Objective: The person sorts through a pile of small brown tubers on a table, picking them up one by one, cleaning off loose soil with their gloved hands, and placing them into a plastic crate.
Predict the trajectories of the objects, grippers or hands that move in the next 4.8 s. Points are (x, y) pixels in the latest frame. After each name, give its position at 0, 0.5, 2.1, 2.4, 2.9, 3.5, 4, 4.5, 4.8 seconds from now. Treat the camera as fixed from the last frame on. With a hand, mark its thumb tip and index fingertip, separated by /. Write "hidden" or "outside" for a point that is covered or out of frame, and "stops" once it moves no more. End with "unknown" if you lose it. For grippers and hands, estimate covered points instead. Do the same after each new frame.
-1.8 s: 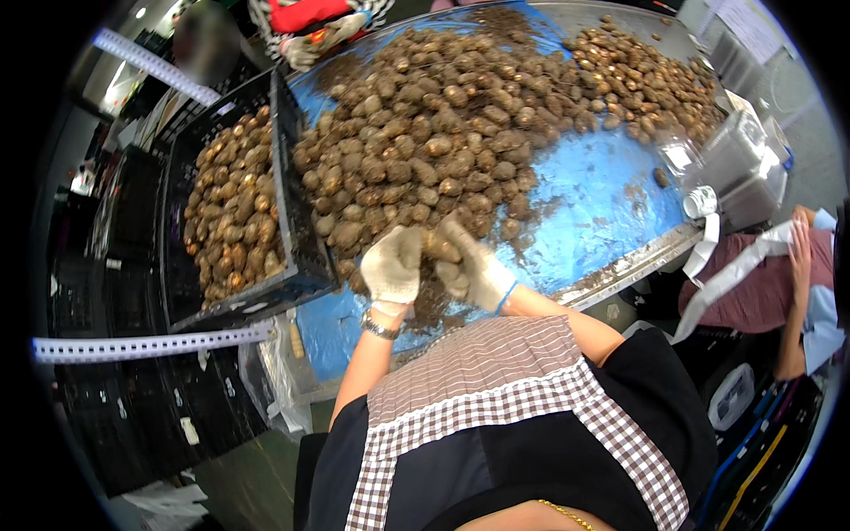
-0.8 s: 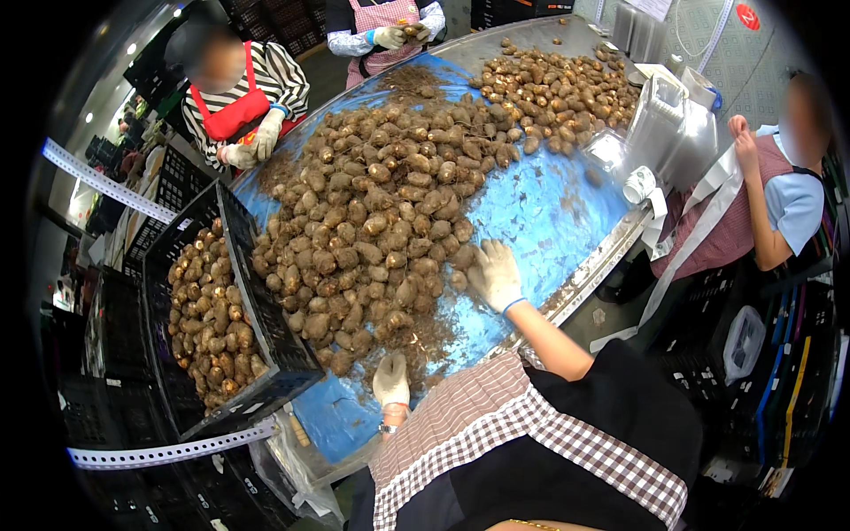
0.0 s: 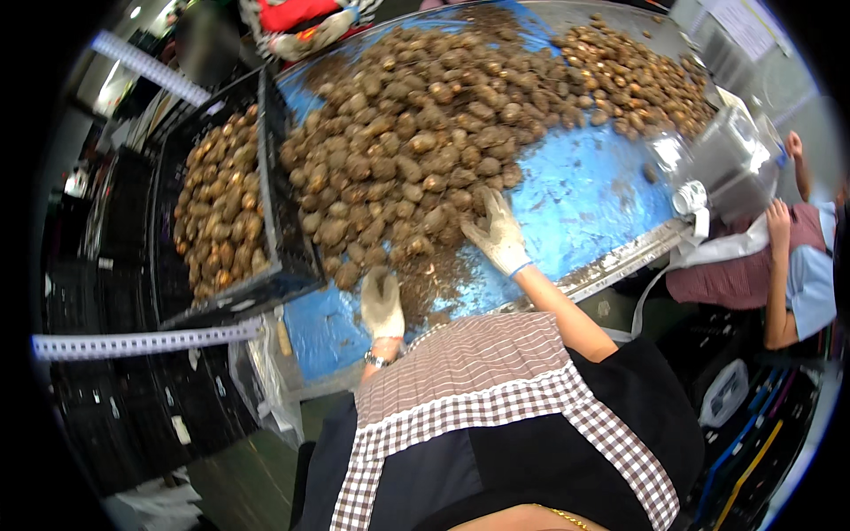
reddish-brown taro tuber: hidden (483, 200) hidden hidden hidden (397, 216) (401, 220) (384, 226) (378, 225)
left hand: (387, 280)/(383, 275) (405, 275)/(387, 262) (393, 226)/(412, 238) (397, 224)/(392, 235) (381, 217)/(399, 242) (386, 213)/(403, 228) (408, 238)/(388, 213) (397, 242)/(374, 217) (388, 242)/(368, 213)
right hand: (464, 227)/(480, 194) (475, 196)/(474, 183) (389, 235)/(376, 207) (392, 211)/(390, 232) (389, 227)/(381, 202) (405, 212)/(395, 186) (416, 215)/(406, 196) (410, 235)/(405, 229) (430, 229)/(430, 210)

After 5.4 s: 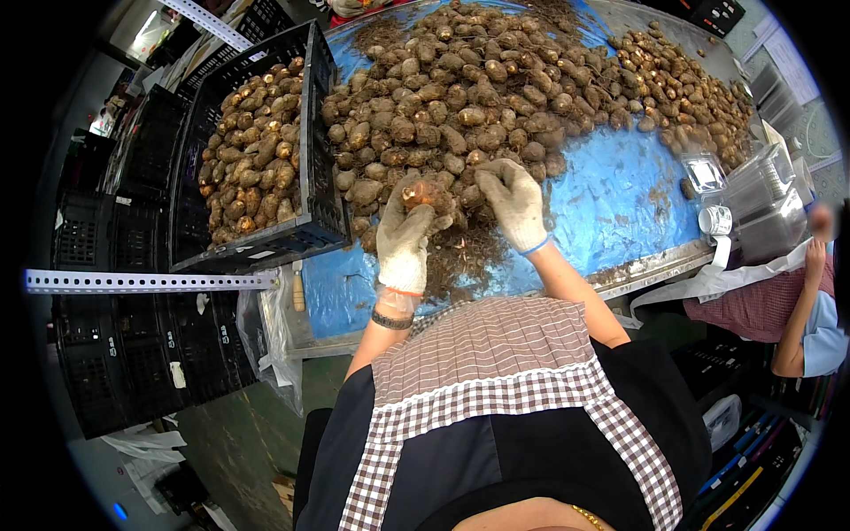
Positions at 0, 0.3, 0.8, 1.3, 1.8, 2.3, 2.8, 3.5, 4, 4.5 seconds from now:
reddish-brown taro tuber: (422, 195) (430, 196) (438, 204) (438, 205) (437, 209) (431, 205) (432, 202) (449, 208) (456, 203) (464, 210)
left hand: (424, 208)/(412, 179) (429, 215)/(420, 181) (431, 221)/(426, 187) (440, 222)/(425, 185) (447, 222)/(430, 189) (441, 219)/(423, 187) (445, 218)/(428, 181) (425, 205)/(425, 193) (445, 210)/(437, 194) (446, 215)/(444, 203)
right hand: (479, 177)/(480, 179) (452, 207)/(452, 170) (466, 186)/(464, 185) (468, 183)/(468, 172) (463, 185)/(460, 179) (446, 190)/(461, 183) (451, 196)/(448, 177) (464, 206)/(453, 181) (468, 221)/(452, 187) (457, 227)/(453, 177)

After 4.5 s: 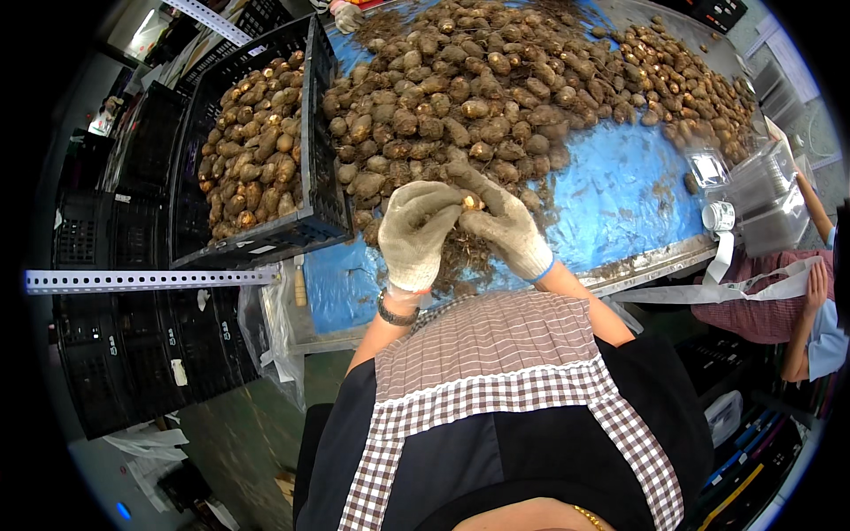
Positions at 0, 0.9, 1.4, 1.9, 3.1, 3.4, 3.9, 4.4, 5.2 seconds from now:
reddish-brown taro tuber: (469, 203) (467, 203) (547, 176) hidden hidden hidden hidden hidden hidden
oval tan taro tuber: hidden hidden hidden (528, 201) hidden hidden hidden hidden (430, 183)
left hand: (451, 208)/(448, 196) (444, 208)/(435, 185) (405, 214)/(404, 210) (445, 238)/(434, 223) (424, 205)/(430, 225) (450, 213)/(437, 216) (411, 206)/(440, 227) (413, 206)/(418, 216) (417, 194)/(410, 169)
right hand: (462, 220)/(457, 169) (468, 229)/(482, 154) (560, 175)/(547, 169) (527, 208)/(528, 189) (424, 204)/(424, 198) (432, 196)/(424, 215) (419, 224)/(414, 199) (417, 199)/(416, 180) (440, 204)/(438, 159)

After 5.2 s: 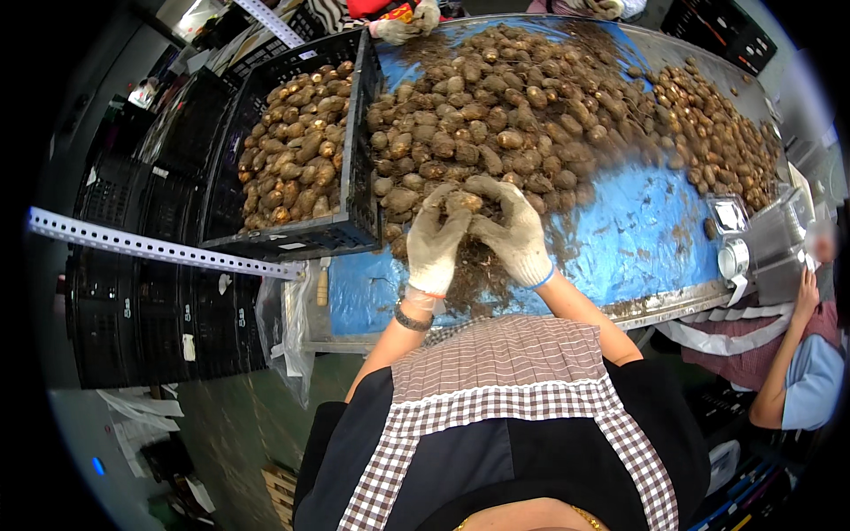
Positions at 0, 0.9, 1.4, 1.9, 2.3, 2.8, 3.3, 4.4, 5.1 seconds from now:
oval tan taro tuber: (462, 204) (436, 224) (422, 231) (446, 236) (458, 240) (464, 238) (467, 236) hidden hidden
left hand: (448, 213)/(445, 190) (414, 208)/(414, 211) (426, 238)/(413, 226) (415, 229)/(423, 224) (421, 213)/(425, 209) (429, 214)/(436, 215) (435, 218)/(443, 219) (437, 263)/(426, 252) (490, 244)/(470, 212)
right hand: (469, 225)/(472, 183) (446, 237)/(440, 201) (436, 245)/(430, 208) (448, 256)/(452, 199) (457, 265)/(466, 198) (481, 241)/(458, 211) (486, 234)/(460, 217) (605, 174)/(595, 163) (503, 223)/(495, 216)

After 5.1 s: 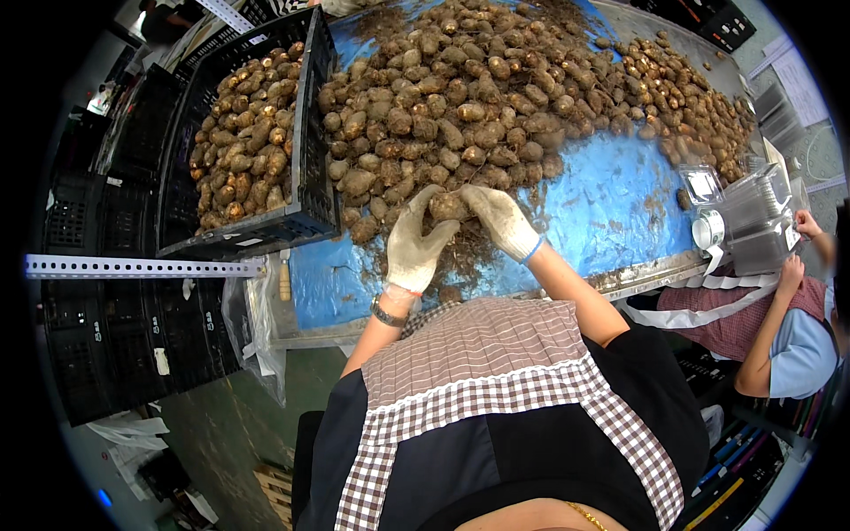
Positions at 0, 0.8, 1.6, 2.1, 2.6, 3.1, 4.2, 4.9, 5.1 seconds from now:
brown taro tuber with pale tip: (449, 207) hidden hidden hidden (416, 197) (436, 184) (441, 190) (446, 197) (448, 200)
left hand: (454, 223)/(431, 191) (462, 218)/(452, 214) (425, 196)/(414, 213) (401, 171)/(425, 203) (435, 196)/(419, 183) (432, 191)/(424, 189) (422, 210)/(410, 181) (422, 203)/(416, 183) (422, 201)/(425, 193)
right hand: (467, 201)/(458, 193) (445, 191)/(429, 202) (419, 191)/(427, 220) (416, 171)/(414, 147) (428, 175)/(418, 193) (458, 167)/(438, 165) (466, 175)/(444, 173) (444, 220)/(441, 168) (453, 220)/(444, 174)

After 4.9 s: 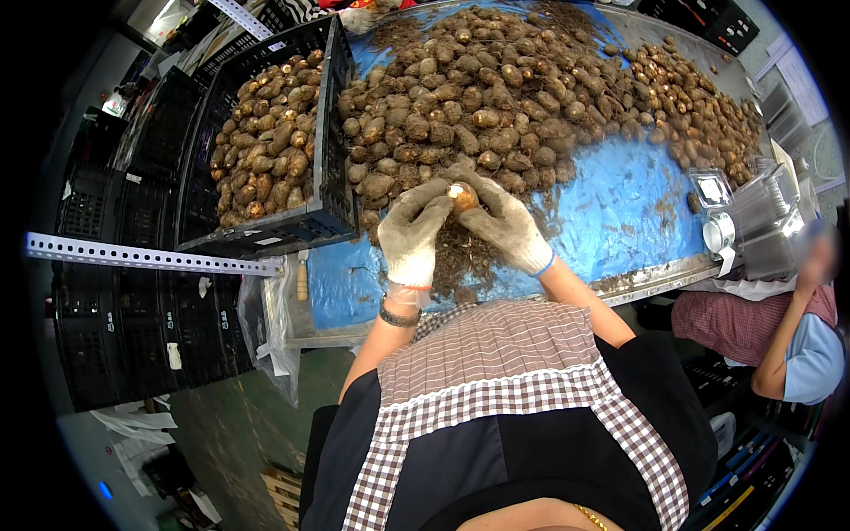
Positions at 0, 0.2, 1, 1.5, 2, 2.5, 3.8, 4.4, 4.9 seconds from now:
brown taro tuber with pale tip: (462, 198) (464, 201) (476, 190) (472, 185) (481, 179) (472, 198) (464, 228) (455, 234) (455, 227)
left hand: (439, 204)/(434, 185) (440, 202)/(442, 194) (444, 205)/(442, 200) (473, 206)/(468, 190) (416, 212)/(413, 205) (454, 196)/(448, 187) (456, 216)/(457, 213) (441, 226)/(442, 220) (418, 232)/(413, 231)
right hand: (461, 219)/(457, 170) (469, 219)/(460, 176) (496, 196)/(475, 161) (491, 199)/(465, 173) (484, 198)/(484, 164) (484, 205)/(466, 176) (460, 246)/(463, 191) (454, 247)/(459, 200) (451, 248)/(457, 191)

